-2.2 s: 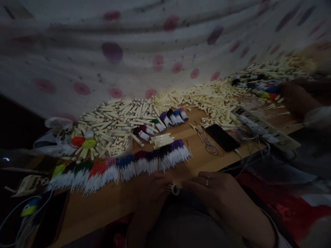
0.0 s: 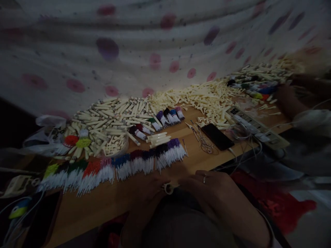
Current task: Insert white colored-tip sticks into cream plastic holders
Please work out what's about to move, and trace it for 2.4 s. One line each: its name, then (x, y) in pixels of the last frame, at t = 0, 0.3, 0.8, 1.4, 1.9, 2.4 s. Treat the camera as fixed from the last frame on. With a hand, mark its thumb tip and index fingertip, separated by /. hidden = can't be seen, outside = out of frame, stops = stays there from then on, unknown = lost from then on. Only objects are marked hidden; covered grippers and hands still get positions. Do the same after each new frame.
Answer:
left hand: (166, 185)/(170, 180) (165, 186)/(170, 180) (164, 185)/(169, 180) (164, 185)/(169, 181) (167, 192)/(171, 185) (165, 194)/(164, 190)
right hand: (195, 185)/(181, 189) (193, 184)/(179, 188) (187, 184)/(179, 189) (183, 185)/(176, 189) (182, 189)/(178, 195) (185, 186)/(183, 194)

